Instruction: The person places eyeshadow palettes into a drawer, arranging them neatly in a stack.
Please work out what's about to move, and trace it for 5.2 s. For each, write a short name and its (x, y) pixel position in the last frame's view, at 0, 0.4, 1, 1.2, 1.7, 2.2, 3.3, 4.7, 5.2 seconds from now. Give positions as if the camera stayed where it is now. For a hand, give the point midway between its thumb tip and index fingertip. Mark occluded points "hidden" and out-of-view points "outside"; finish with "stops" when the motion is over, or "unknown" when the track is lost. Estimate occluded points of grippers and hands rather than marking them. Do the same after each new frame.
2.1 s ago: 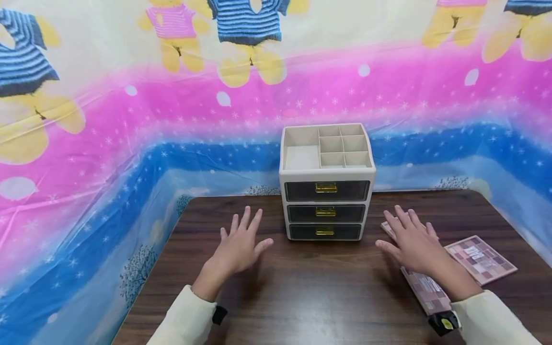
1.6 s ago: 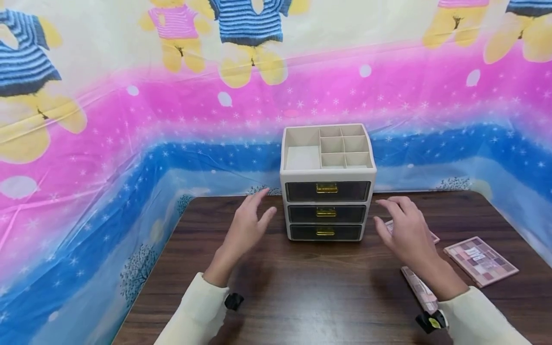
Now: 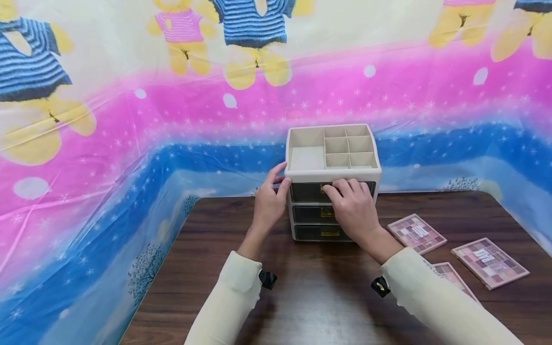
clear plastic drawer with gold handle: (332, 193) (332, 195) (334, 203) (334, 203) (335, 208) (337, 213) stops
pink eyeshadow palette: (449, 284) (449, 284) (449, 284) (449, 284) (449, 284) (449, 284) (437, 285) (440, 258) (422, 203)
right hand: (321, 187) (322, 191) (324, 205) (326, 206) (326, 217) (329, 227) (412, 263) (415, 250) (399, 206)

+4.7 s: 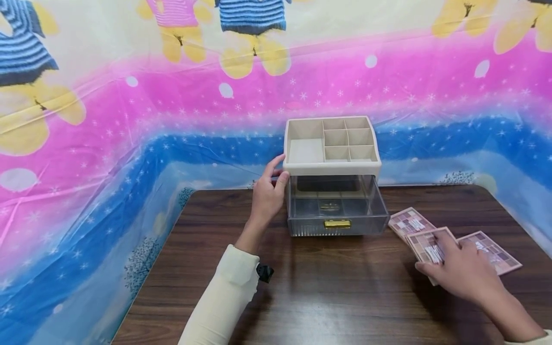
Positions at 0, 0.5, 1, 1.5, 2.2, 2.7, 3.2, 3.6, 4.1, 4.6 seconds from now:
pink eyeshadow palette: (437, 252) (423, 198) (361, 200) (342, 200) (338, 205) stops
right hand: (412, 244) (398, 200) (349, 203) (330, 202) (335, 193) (390, 177) (398, 213) (394, 231) (398, 229) (400, 227)

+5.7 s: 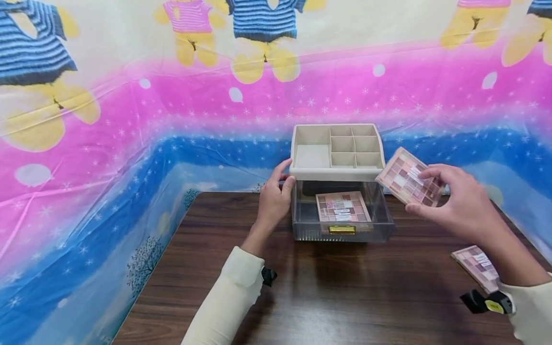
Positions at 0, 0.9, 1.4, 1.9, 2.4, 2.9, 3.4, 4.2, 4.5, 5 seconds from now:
pink eyeshadow palette: (411, 181) (350, 212) (346, 210) stops
pink eyeshadow palette: (484, 267) (484, 267) (484, 267) (484, 267) (484, 267) (491, 265) (490, 264) (484, 265) (473, 261) (444, 240)
right hand: (400, 192) (346, 218) (355, 211) (398, 203) (434, 229) (448, 266) (453, 260) (464, 259) (455, 252) (428, 233)

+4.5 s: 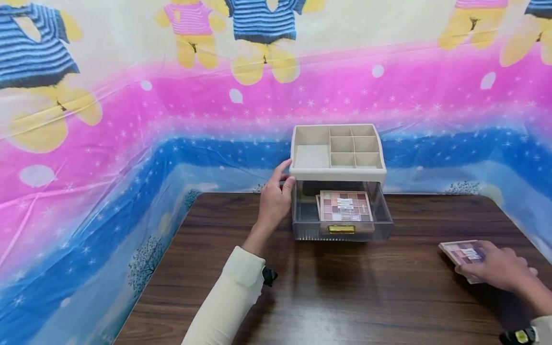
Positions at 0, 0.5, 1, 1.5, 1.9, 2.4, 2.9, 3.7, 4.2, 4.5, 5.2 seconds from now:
pink eyeshadow palette: (471, 260) (440, 239) (423, 227) (415, 217) (419, 206) (383, 217) (358, 220) (337, 201) (340, 194) stops
right hand: (454, 251) (427, 232) (409, 224) (401, 217) (405, 207) (373, 223) (351, 226) (349, 208) (332, 226) stops

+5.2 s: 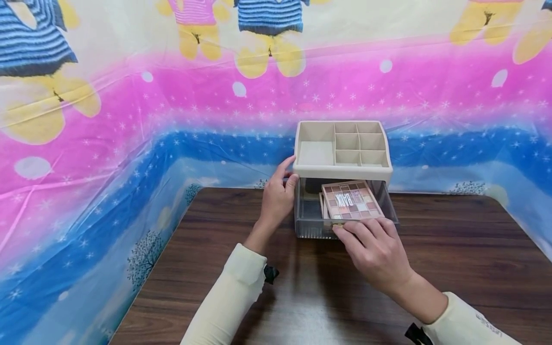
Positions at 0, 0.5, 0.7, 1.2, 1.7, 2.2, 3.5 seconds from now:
clear plastic drawer with gold handle: (345, 211) (346, 207) (345, 205) (344, 202) (343, 198) (343, 194) hidden
right hand: (332, 226) (334, 219) (333, 216) (332, 210) (331, 204) (328, 196) unknown

